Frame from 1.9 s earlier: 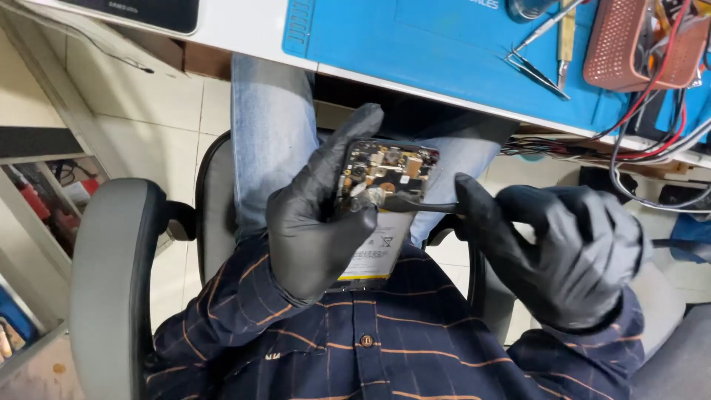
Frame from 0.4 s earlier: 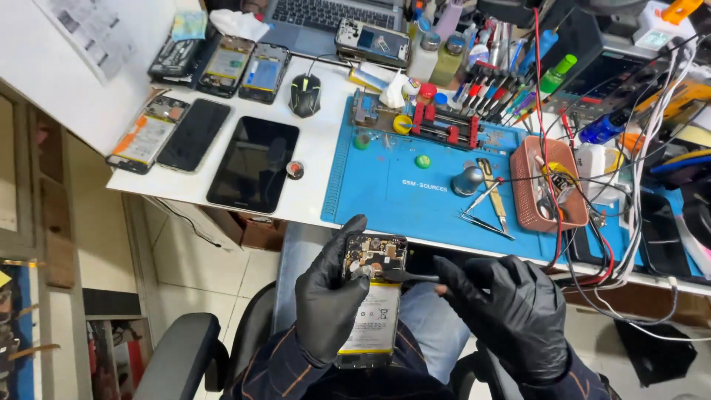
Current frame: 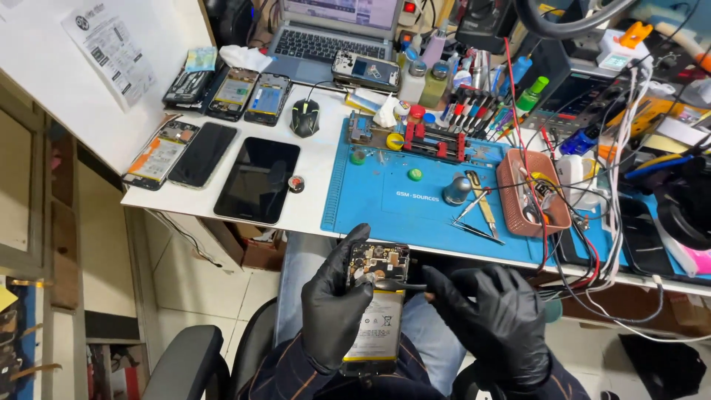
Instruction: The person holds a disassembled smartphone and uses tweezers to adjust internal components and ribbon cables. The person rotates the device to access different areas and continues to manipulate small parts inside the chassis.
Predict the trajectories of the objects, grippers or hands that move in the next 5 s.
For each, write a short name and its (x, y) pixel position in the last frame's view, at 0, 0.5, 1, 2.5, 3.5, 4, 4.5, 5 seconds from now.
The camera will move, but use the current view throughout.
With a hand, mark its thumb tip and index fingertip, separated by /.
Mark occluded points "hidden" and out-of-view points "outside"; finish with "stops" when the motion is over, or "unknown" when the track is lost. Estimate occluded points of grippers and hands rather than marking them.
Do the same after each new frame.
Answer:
opened smartphone with exposed battery and board: (375, 306) (402, 301) (421, 322) (373, 381) (443, 342) (451, 341) (444, 354) (395, 353)
black toothbrush: (425, 288) (458, 291) (503, 311) hidden (440, 225) stops
left hand: (367, 285)/(363, 231) (394, 285)/(387, 226) (410, 303)/(411, 240) (353, 368)/(335, 290) (469, 374)/(425, 297) (450, 363)/(430, 306) (429, 371)/(421, 331) (416, 368)/(365, 306)
right hand: (436, 287)/(426, 260) (481, 285)/(462, 268) (522, 319)/(546, 296) (516, 252)/(514, 230) (451, 353)/(498, 301) (467, 350)/(512, 306) (456, 362)/(504, 313) (438, 361)/(462, 311)

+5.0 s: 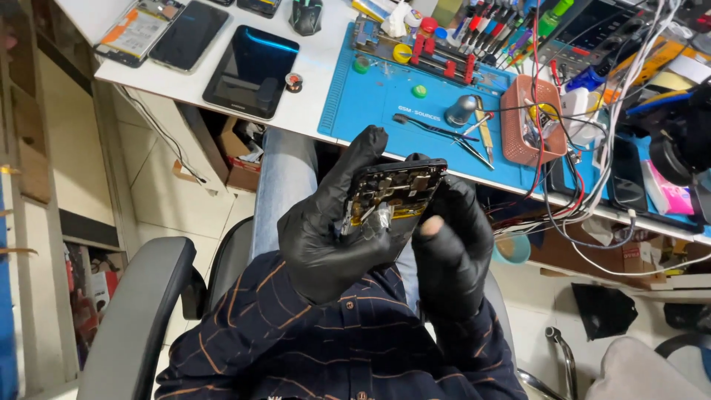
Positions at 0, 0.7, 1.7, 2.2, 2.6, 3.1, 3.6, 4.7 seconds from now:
opened smartphone with exposed battery and board: (391, 211) (399, 208) (395, 217) (410, 233) (422, 236) (410, 226) (383, 237) (400, 244)
left hand: (412, 216)/(370, 146) (402, 219)/(383, 152) (383, 200)/(383, 138) (406, 216)/(406, 149) (414, 221)/(425, 160) (402, 215)/(414, 158) (376, 219)/(382, 159) (398, 242)/(402, 183)
right hand: (429, 230)/(459, 183) (408, 218)/(448, 167) (424, 221)/(434, 174) (451, 231)/(451, 199) (457, 231)/(462, 209) (435, 222)/(450, 218) (439, 218)/(424, 234) (444, 234)/(436, 228)

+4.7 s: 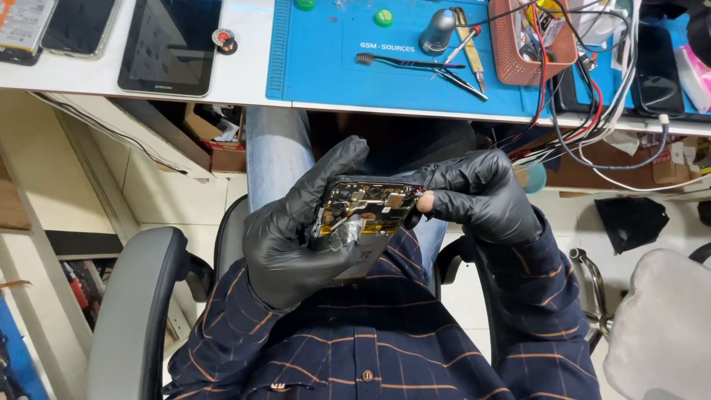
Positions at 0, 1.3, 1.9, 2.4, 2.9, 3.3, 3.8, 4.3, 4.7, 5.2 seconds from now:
opened smartphone with exposed battery and board: (364, 226) (372, 225) (374, 227) (375, 224) (381, 225) (380, 227) (383, 223) stops
left hand: (359, 227)/(347, 152) (364, 221)/(337, 153) (361, 227)/(343, 150) (368, 228)/(347, 153) (399, 243)/(359, 159) (398, 242)/(357, 161) (372, 229)/(365, 165) (385, 240)/(366, 163) (377, 229)/(365, 167) (384, 231)/(366, 170)
right hand: (420, 201)/(412, 194) (418, 195)/(441, 186) (423, 199)/(443, 192) (445, 193)/(458, 148) (441, 189)/(428, 167) (439, 196)/(426, 171) (441, 194)/(426, 177) (441, 194)/(427, 173) (440, 199)/(425, 179) (443, 201)/(432, 179)

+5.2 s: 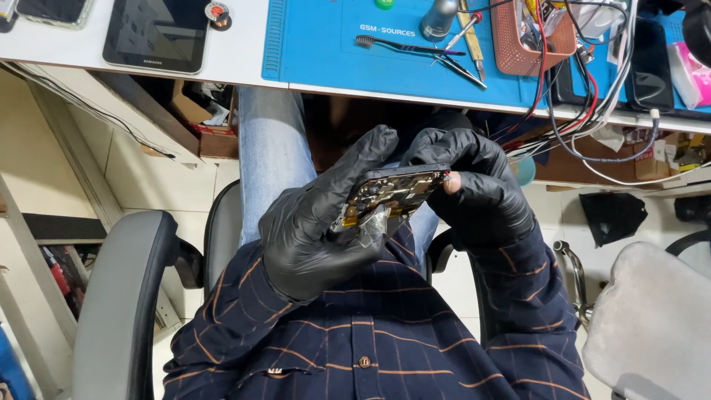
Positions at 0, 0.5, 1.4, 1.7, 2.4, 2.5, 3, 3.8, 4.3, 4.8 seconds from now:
left hand: (386, 213)/(373, 148) (380, 215)/(377, 148) (395, 207)/(352, 160) (385, 228)/(346, 153) (381, 213)/(343, 148) (370, 217)/(343, 149) (369, 215)/(345, 147) (385, 226)/(354, 158) (372, 209)/(357, 157) (376, 218)/(368, 161)
right hand: (448, 184)/(436, 161) (442, 185)/(433, 165) (434, 182)/(432, 148) (431, 187)/(435, 145) (426, 172)/(438, 148) (428, 173)/(440, 157) (433, 174)/(444, 167) (428, 176)/(444, 173) (428, 177)/(438, 142) (432, 177)/(431, 155)

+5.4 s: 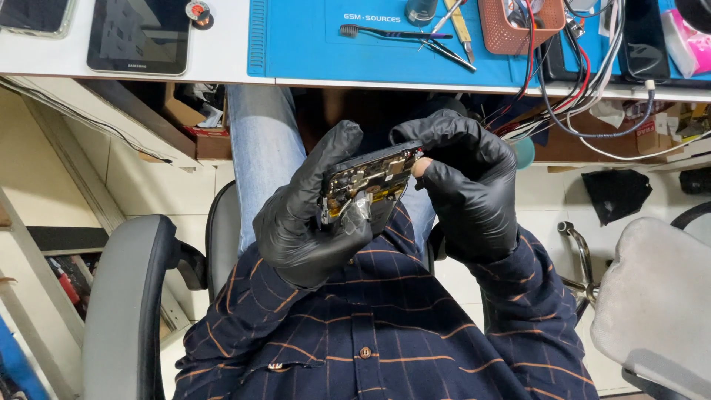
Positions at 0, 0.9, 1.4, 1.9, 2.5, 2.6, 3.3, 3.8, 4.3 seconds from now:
opened smartphone with exposed battery and board: (371, 191) (384, 268) (369, 265) (361, 261) stops
left hand: (364, 192)/(339, 136) (356, 225)/(389, 202) (345, 233)/(355, 209) (343, 237)/(356, 210) (337, 237)/(358, 212) (341, 240)/(356, 211) (342, 240)/(355, 211) (335, 242)/(345, 213) (335, 244)/(346, 213)
right hand: (414, 161)/(413, 140) (420, 244)/(423, 219) (408, 252)/(414, 209) (405, 242)/(421, 190) (395, 220)/(388, 201) (392, 221)/(387, 201) (407, 222)/(404, 200) (423, 247)/(424, 206) (433, 258)/(428, 215)

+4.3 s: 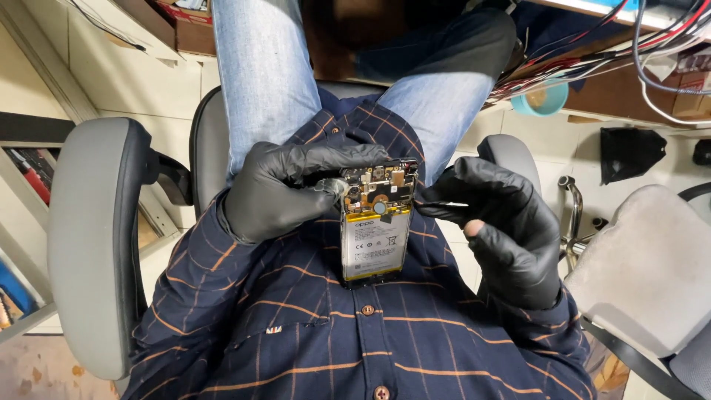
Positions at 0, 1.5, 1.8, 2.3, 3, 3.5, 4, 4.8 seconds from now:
left hand: (349, 192)/(367, 155) (364, 190)/(382, 163) (356, 193)/(374, 161) (367, 212)/(385, 160) (368, 193)/(384, 160) (368, 197)/(382, 158) (381, 202)/(393, 160) (385, 220)/(402, 155)
right hand: (472, 229)/(471, 171) (507, 236)/(489, 178) (456, 196)/(474, 138) (417, 187)/(417, 152) (412, 173)/(417, 152) (420, 186)/(427, 153) (425, 165)/(420, 148) (430, 170)/(420, 143)

